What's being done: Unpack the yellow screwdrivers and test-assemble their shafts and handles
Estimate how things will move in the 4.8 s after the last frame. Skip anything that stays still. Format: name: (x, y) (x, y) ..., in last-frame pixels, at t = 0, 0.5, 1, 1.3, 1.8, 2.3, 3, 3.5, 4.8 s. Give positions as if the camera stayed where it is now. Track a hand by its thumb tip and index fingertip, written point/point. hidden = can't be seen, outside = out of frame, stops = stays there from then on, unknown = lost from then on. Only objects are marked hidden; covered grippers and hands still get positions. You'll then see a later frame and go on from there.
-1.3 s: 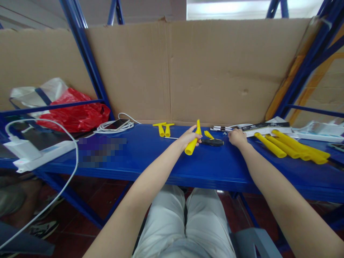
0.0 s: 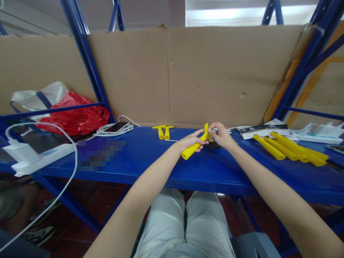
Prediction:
yellow T-shaped scraper handle: (196, 145) (195, 145) (192, 142) (189, 139) (185, 142) stops
long black and yellow screwdriver: (209, 145) (209, 145) (209, 145) (205, 144) (220, 129) (240, 125) (242, 123) (241, 123) (240, 119)
left hand: (204, 144)/(206, 129) (204, 143)/(205, 128) (201, 138)/(199, 124) (195, 137)/(193, 124) (191, 138)/(189, 127) stops
right hand: (208, 129)/(210, 131) (207, 128)/(209, 127) (210, 138)/(211, 138) (214, 149)/(212, 146) (228, 122)/(230, 125) (256, 116)/(256, 119) (261, 116)/(258, 118) (261, 116)/(258, 118) (265, 115)/(255, 117)

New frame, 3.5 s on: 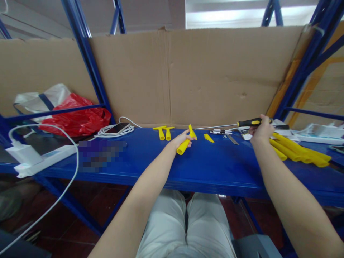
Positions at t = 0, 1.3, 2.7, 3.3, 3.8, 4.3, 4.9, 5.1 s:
long black and yellow screwdriver: (242, 124) (241, 120) (233, 122) stops
right hand: (261, 117)/(259, 119) (266, 115)/(256, 117) (253, 118)/(250, 120) (251, 117)/(251, 121) (256, 116)/(253, 119) (254, 113)/(254, 118) (255, 115)/(253, 119) (253, 117)/(253, 119)

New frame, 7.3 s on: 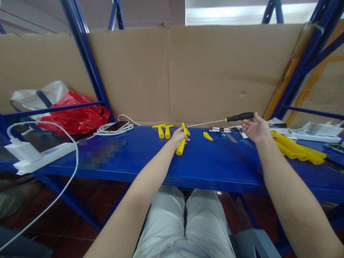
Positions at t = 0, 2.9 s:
right hand: (255, 111)/(251, 118) (248, 117)/(242, 124)

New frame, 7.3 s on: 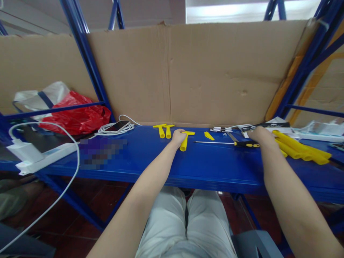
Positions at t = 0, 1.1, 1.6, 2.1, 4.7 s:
yellow T-shaped scraper handle: (185, 141) (185, 142) (185, 142) (185, 142) (198, 139)
black and white packaging card: (222, 129) (222, 129) (220, 128) (217, 117) (192, 128)
left hand: (185, 136)/(185, 130) (184, 136)/(186, 130) (184, 134)/(186, 129) (188, 137)/(186, 136) (187, 125)/(189, 125)

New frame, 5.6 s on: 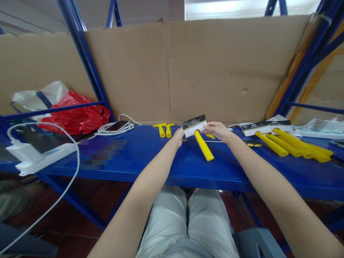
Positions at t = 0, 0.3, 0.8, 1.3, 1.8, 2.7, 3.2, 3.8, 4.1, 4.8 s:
yellow T-shaped scraper handle: (203, 144) (204, 144) (210, 144) (209, 145) (201, 144) (199, 144) (198, 144) (198, 144) (198, 144) (201, 147)
left hand: (187, 125)/(189, 127) (185, 124)/(188, 126) (184, 122)/(188, 125) (191, 128)/(189, 125) (196, 132)/(197, 132) (196, 128)/(197, 127) (196, 130)/(197, 126) (195, 133)/(195, 124) (193, 134)/(195, 124) (198, 135)/(202, 128)

